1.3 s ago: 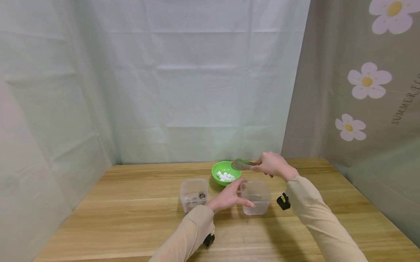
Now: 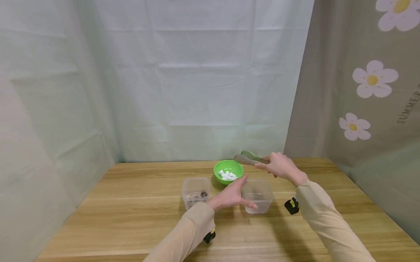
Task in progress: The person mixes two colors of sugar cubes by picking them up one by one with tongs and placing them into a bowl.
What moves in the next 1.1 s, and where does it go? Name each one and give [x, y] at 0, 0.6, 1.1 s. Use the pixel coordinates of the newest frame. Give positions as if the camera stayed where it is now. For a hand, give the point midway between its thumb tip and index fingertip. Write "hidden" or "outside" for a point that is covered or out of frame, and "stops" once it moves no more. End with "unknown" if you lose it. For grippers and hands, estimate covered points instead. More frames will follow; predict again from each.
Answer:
metal tongs: [250, 159] [246, 158] [238, 159]
left hand: [244, 189] [233, 184] [213, 175]
right hand: [251, 167] [246, 166] [239, 168]

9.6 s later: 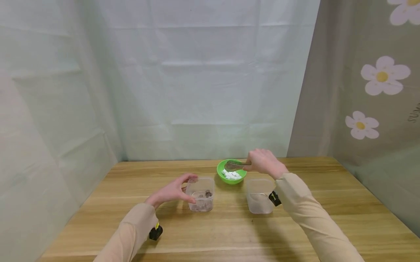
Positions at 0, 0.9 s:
metal tongs: [237, 166] [212, 185]
right hand: [241, 172] [217, 187]

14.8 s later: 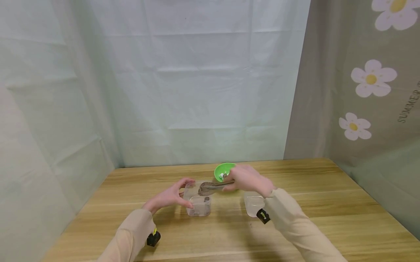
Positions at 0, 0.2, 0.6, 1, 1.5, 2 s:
metal tongs: [213, 187] [218, 179] [227, 166] [230, 167] [230, 166] [214, 174]
right hand: [220, 191] [223, 185] [233, 171] [233, 170] [233, 170] [219, 180]

